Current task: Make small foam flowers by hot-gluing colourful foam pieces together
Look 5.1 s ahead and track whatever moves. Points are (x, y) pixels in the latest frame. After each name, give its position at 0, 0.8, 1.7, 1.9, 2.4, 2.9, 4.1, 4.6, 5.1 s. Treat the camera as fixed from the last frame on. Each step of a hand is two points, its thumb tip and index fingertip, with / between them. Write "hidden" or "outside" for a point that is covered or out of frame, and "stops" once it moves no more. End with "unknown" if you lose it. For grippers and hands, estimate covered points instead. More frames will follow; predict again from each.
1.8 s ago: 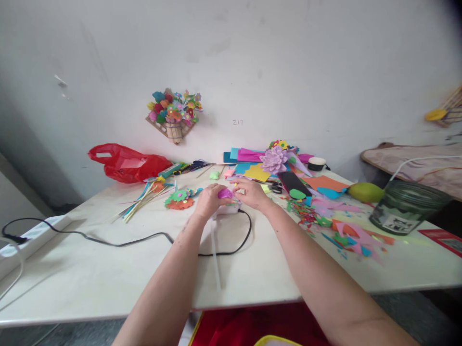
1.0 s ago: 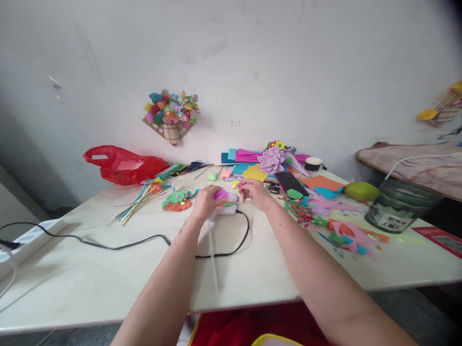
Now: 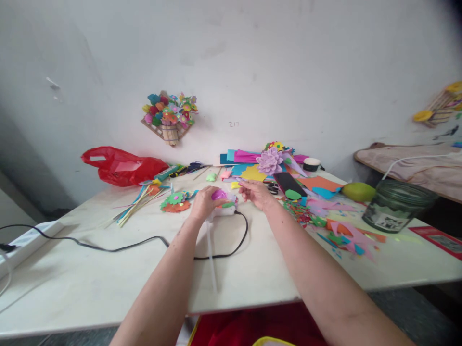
magenta foam flower: (219, 195) (218, 195) (223, 196) (223, 196) (224, 197) hidden (245, 193) hidden hidden
left hand: (226, 198)/(220, 192) (225, 197)/(220, 191) (231, 203)/(226, 191) (231, 203)/(226, 191) (232, 204)/(227, 191) (230, 199)/(225, 185) (221, 189)/(218, 188) stops
right hand: (241, 183)/(240, 185) (239, 186)/(239, 187) (234, 194)/(237, 195) (234, 192)/(236, 194) (235, 198)/(237, 200) unknown

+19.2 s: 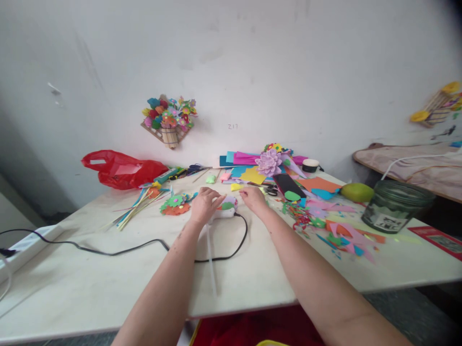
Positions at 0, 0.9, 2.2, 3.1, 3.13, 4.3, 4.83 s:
left hand: (225, 197)/(222, 198) (225, 197)/(222, 198) (221, 195)/(220, 196) (217, 191)/(219, 191) (217, 191)/(219, 190) (215, 192)/(219, 188) (219, 193)/(221, 188)

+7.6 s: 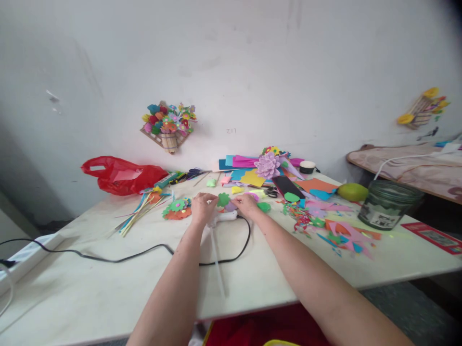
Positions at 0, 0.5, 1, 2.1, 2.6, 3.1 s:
green scalloped foam cutout: (223, 200) (225, 197) (231, 204) (209, 187) (205, 187) (211, 190)
white hot glue gun: (221, 217) (221, 217) (221, 217) (215, 216) (233, 198) (241, 186)
left hand: (217, 199)/(217, 198) (220, 197)/(218, 199) (226, 203)/(225, 205) (207, 189)/(206, 190) (204, 189)/(202, 190) (211, 193)/(209, 194)
right hand: (230, 201)/(234, 206) (234, 192)/(231, 194) (229, 195)/(230, 198) (225, 223)/(218, 211) (234, 202)/(236, 200) (234, 195)/(238, 198)

